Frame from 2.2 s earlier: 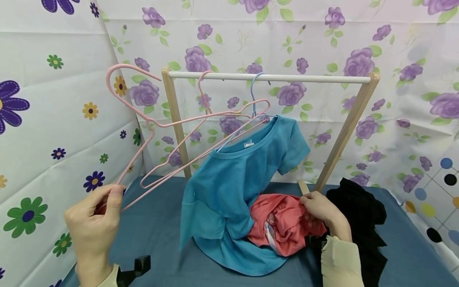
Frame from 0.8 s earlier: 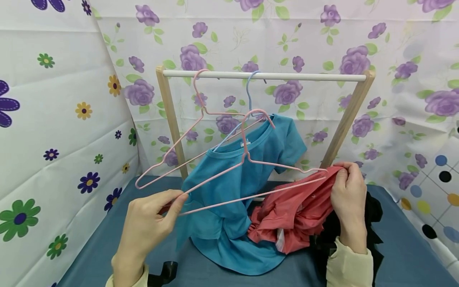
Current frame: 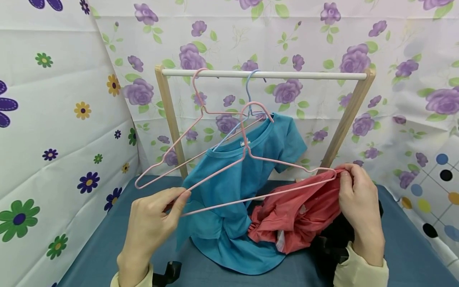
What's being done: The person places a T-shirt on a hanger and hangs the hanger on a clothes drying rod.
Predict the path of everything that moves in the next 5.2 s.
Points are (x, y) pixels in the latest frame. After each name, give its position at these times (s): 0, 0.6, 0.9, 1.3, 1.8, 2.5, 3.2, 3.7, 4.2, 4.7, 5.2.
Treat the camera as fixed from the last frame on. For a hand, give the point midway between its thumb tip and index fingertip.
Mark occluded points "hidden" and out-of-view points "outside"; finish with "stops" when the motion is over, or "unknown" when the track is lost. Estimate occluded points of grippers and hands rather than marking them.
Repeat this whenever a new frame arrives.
pink hanger: (247, 151) (256, 155) (248, 152) (258, 161) (263, 171) (264, 167) (289, 175) (295, 176) (299, 174) (314, 170) (317, 170)
coral T-shirt: (296, 212) (296, 212) (295, 212) (296, 210) (293, 214) (292, 217) (290, 219) (291, 221) (293, 222) (299, 219) (300, 219)
left hand: (188, 195) (192, 194) (188, 190) (195, 192) (196, 195) (202, 193) (224, 197) (235, 200) (240, 200) (251, 213) (271, 234)
right hand: (336, 167) (335, 168) (332, 168) (327, 166) (315, 171) (311, 172) (285, 174) (282, 174) (286, 172) (299, 169) (301, 169)

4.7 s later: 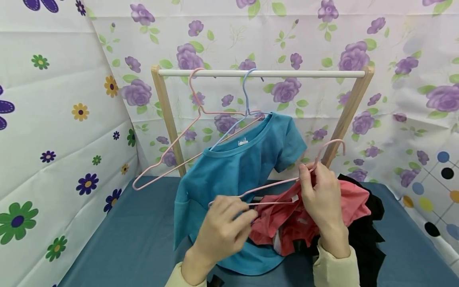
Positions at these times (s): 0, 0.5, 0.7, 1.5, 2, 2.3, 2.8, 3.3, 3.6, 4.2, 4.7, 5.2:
pink hanger: (313, 170) (316, 169) (319, 168) (333, 168) (333, 167) (333, 168) (324, 169) (329, 168) (328, 170) (310, 174) (288, 179) (283, 179)
coral T-shirt: (298, 219) (299, 219) (299, 218) (294, 215) (292, 215) (292, 215) (292, 218) (294, 219) (294, 220) (291, 222) (281, 222) (281, 222)
left hand: (249, 213) (270, 234) (264, 235) (231, 211) (221, 206) (228, 202) (241, 200) (252, 195) (258, 190) (265, 191) (266, 191) (261, 190)
right hand: (297, 168) (300, 168) (302, 168) (317, 167) (318, 167) (318, 167) (308, 169) (310, 168) (310, 169) (292, 173) (274, 179) (290, 178)

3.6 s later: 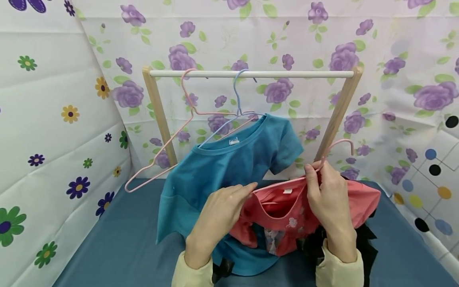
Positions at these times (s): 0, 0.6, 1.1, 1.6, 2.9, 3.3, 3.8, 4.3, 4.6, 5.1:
pink hanger: (320, 168) (303, 173) (281, 179) (276, 179) (268, 166) (255, 158) (258, 154) (254, 154) (242, 151) (230, 147)
coral T-shirt: (287, 219) (284, 221) (274, 221) (274, 221) (274, 220) (265, 218) (264, 217) (256, 215) (248, 214) (236, 209)
left hand: (251, 190) (259, 191) (259, 191) (254, 190) (228, 181) (215, 178) (205, 189) (197, 187) (185, 186) (174, 185)
right hand: (302, 168) (285, 173) (267, 179) (282, 177) (318, 180) (332, 178) (334, 176) (327, 169) (327, 162) (313, 160)

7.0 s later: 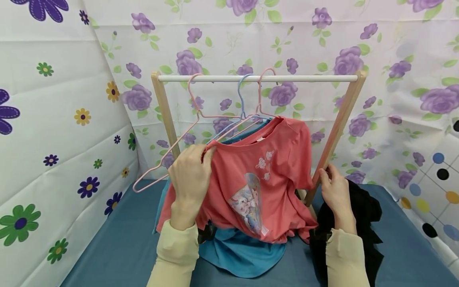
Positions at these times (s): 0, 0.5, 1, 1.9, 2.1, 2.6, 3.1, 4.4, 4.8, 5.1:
pink hanger: (199, 114) (199, 114) (199, 114) (199, 114) (199, 114) (199, 114) (194, 112) (127, 126) (114, 132) (114, 132)
left hand: (210, 149) (211, 158) (207, 159) (161, 145) (163, 149) (169, 158) (163, 161) (121, 185) (109, 190) (109, 191)

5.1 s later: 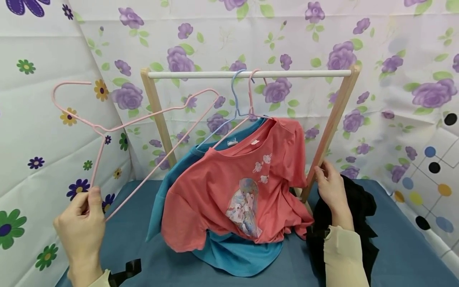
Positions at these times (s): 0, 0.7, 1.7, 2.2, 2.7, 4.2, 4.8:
pink hanger: (103, 132) (129, 132) (159, 135) (164, 135) (174, 137) (215, 141) (205, 135)
black T-shirt: (356, 222) (356, 222) (343, 235) (343, 231) (343, 226) hidden hidden
left hand: (99, 194) (117, 191) (136, 191) (140, 191) (147, 190) (176, 194) (170, 193)
right hand: (311, 161) (336, 157) (327, 172) unknown

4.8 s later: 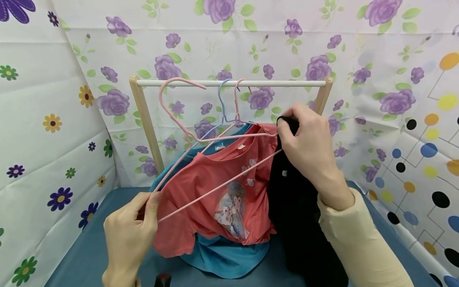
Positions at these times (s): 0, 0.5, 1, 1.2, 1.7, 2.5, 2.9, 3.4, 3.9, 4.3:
pink hanger: (194, 140) (213, 150) (243, 157) (254, 160) (259, 165) (267, 171) (275, 176) (306, 172) (331, 169) (340, 168)
black T-shirt: (301, 203) (301, 210) (299, 221) (297, 222) (292, 225) (289, 227) (288, 226) (295, 226) (304, 223) (306, 222)
left hand: (160, 196) (172, 201) (197, 203) (206, 201) (210, 200) (216, 203) (226, 206) (251, 214) (279, 239) (267, 233)
right hand: (280, 123) (293, 132) (289, 156) (289, 160) (285, 171) (274, 178) (272, 180) (291, 176) (314, 170) (322, 170)

